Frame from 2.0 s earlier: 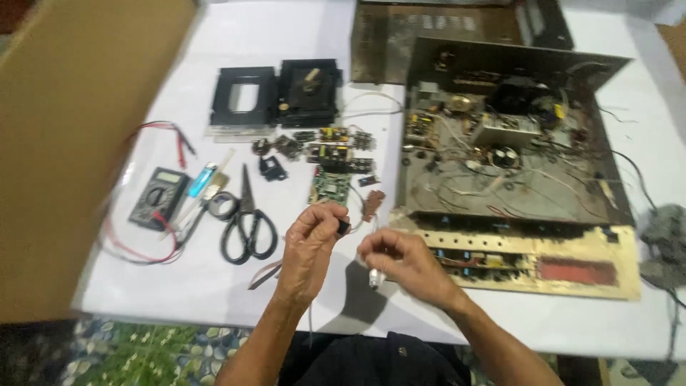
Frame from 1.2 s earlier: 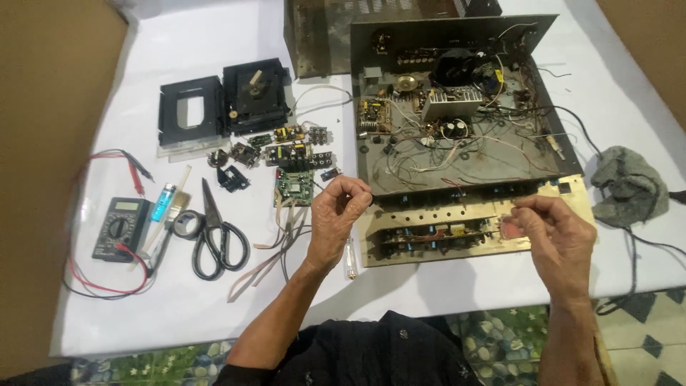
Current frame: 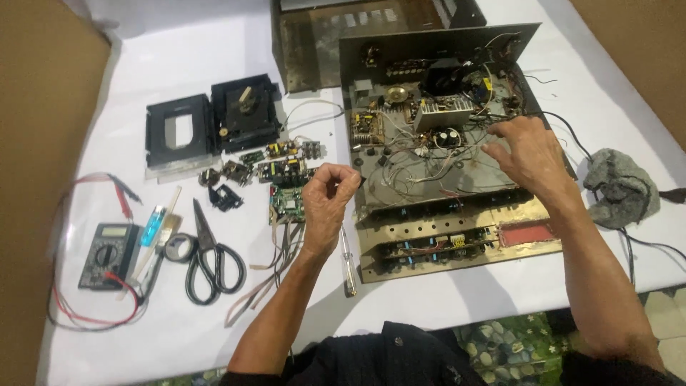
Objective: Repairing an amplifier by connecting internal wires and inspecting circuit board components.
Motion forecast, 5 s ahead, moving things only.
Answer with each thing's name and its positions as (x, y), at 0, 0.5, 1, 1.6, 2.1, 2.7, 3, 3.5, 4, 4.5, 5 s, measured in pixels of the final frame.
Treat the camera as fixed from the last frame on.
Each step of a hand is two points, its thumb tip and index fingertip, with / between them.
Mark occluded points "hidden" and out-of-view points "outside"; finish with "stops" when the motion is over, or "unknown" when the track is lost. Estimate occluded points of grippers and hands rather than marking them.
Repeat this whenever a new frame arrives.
small piece of black electrical tape: (360, 179) (389, 182) (395, 192) (390, 193) (377, 186) hidden hidden hidden hidden hidden hidden
left hand: (359, 181)/(355, 181) (391, 190)/(383, 194) (399, 211)/(387, 212) (390, 208)/(379, 212) (378, 199)/(369, 205) (378, 206)/(366, 214) (385, 212)/(373, 214) (384, 215)/(371, 217) (383, 220)/(370, 223) (383, 221)/(369, 226) (382, 224)/(367, 228)
right hand: (487, 148)/(491, 132) (486, 138)/(487, 134) (487, 133)/(491, 130) (502, 102)/(504, 105) (531, 151)/(533, 153) (453, 215)/(451, 173) (434, 218)/(435, 173) (468, 203)/(460, 182) (472, 190)/(461, 189) (473, 191)/(463, 192) (474, 196)/(467, 193)

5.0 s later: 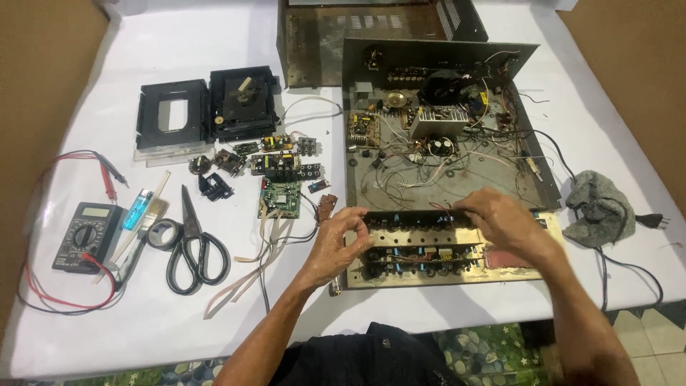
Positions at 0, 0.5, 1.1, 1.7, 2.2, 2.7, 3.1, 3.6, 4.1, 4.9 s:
small piece of black electrical tape: hidden (361, 214) (365, 218) (367, 213) (369, 207) (375, 206) (400, 192) stops
left hand: (377, 241)/(361, 245) (362, 228)/(351, 235) (368, 224)/(356, 231) (370, 217)/(359, 222) (367, 202)/(361, 209) (371, 203)/(365, 210) (397, 188)/(389, 193) (391, 182)/(386, 189) stops
right hand: (467, 214)/(459, 211) (409, 157)/(408, 139) (441, 115)/(442, 117) (446, 118)/(448, 118) (428, 138)/(429, 132) (459, 145)/(464, 135) (482, 145)/(484, 144) (466, 153)/(474, 142) (448, 174)/(445, 158) (472, 161)/(465, 157)

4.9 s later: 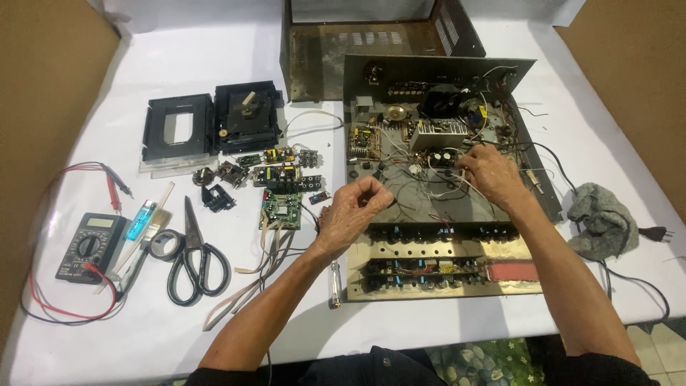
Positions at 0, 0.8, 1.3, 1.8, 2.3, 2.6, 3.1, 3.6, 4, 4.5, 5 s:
small piece of black electrical tape: (393, 200) (355, 161) (338, 156) (339, 159) (362, 167) hidden hidden hidden (357, 130) (361, 116) (373, 113)
grey wires with white connector: (401, 154) (401, 154) (388, 134) (384, 121) (384, 126) (384, 126) (385, 127) (386, 126) (379, 123) stops
left hand: (391, 193)/(382, 203) (350, 153)/(348, 158) (334, 148)/(333, 154) (334, 153)/(333, 158) (361, 169)/(358, 167) (368, 180)/(362, 177) (373, 200)/(360, 197) (355, 165)/(353, 163) (353, 130)/(350, 131) (358, 117)/(355, 117) (372, 108)/(367, 114)
right hand: (470, 173)/(463, 169) (421, 137)/(428, 136) (395, 130)/(405, 129) (393, 119)/(401, 126) (392, 127)/(398, 133) (394, 130)/(397, 132) (395, 131)/(401, 136) (394, 131)/(396, 133) (390, 125)/(392, 125) (391, 126)/(391, 125) (388, 131)/(389, 121)

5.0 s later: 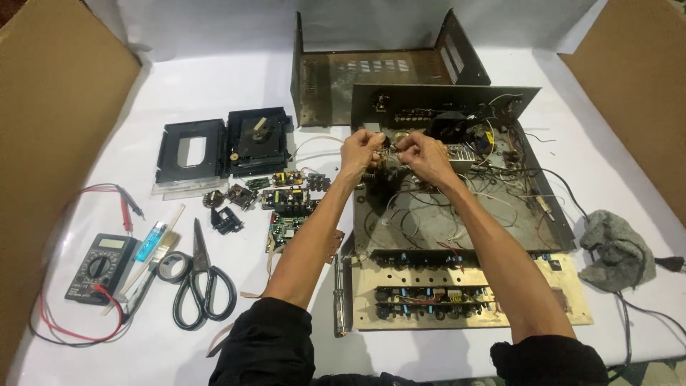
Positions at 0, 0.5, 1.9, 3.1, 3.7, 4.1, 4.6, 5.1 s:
small piece of black electrical tape: (386, 140) (390, 141) (393, 145) (399, 161) (399, 161) (400, 150) (408, 144) (392, 138)
grey wires with white connector: (391, 153) (393, 155) (389, 159) (400, 172) (403, 170) (402, 167) (404, 163) (390, 157)
left hand: (384, 136)/(379, 141) (387, 136)/(374, 142) (394, 141)/(365, 142) (398, 169)/(402, 149) (396, 162)/(394, 158) (394, 150)/(393, 148) (391, 157)/(387, 151) (374, 156)/(377, 151)
right hand: (400, 158)/(401, 149) (400, 158)/(400, 153) (397, 152)/(396, 145) (404, 167)/(404, 164) (406, 163)/(406, 163) (411, 149)/(406, 148) (413, 143)/(415, 143) (399, 134)/(399, 133)

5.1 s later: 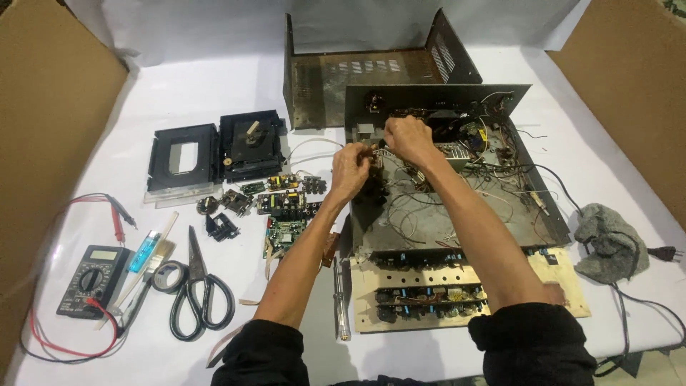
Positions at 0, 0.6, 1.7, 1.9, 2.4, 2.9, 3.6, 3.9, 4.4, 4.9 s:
small piece of black electrical tape: (383, 140) (388, 144) hidden hidden (392, 164) (391, 157) (392, 156) (390, 150) (387, 143) (380, 143)
grey wires with white connector: (382, 159) (388, 159) (394, 155) (390, 157) (382, 158) (397, 163) (390, 167) (382, 174) (380, 173) (376, 173)
left hand: (366, 159)/(368, 154) (379, 158)/(378, 153) (382, 151)/(382, 150) (382, 152)/(381, 150) (364, 154)/(366, 146) (408, 217)/(407, 214) (383, 162)/(388, 153) (386, 161)/(382, 156) (380, 154)/(378, 147) (376, 157)/(373, 152)
right hand: (389, 136)/(390, 135) (399, 135)/(398, 137) (405, 181)/(405, 180) (394, 178)/(394, 176) (397, 160)/(400, 164) (391, 150)/(395, 153) (396, 159)/(397, 163) (387, 189)/(389, 190) (391, 141)/(392, 137) (386, 140)/(386, 141)

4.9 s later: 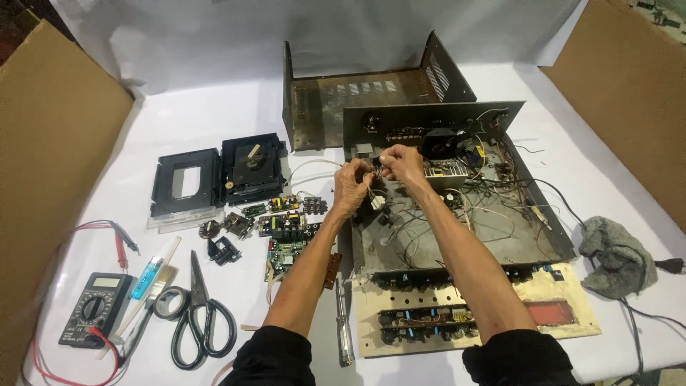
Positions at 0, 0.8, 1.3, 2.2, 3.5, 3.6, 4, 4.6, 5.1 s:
left hand: (373, 176)/(369, 171) (372, 178)/(376, 166) (368, 174)/(369, 155) (372, 174)/(376, 169) (363, 178)/(362, 176) (365, 179)/(363, 178) (367, 176)/(365, 175) stops

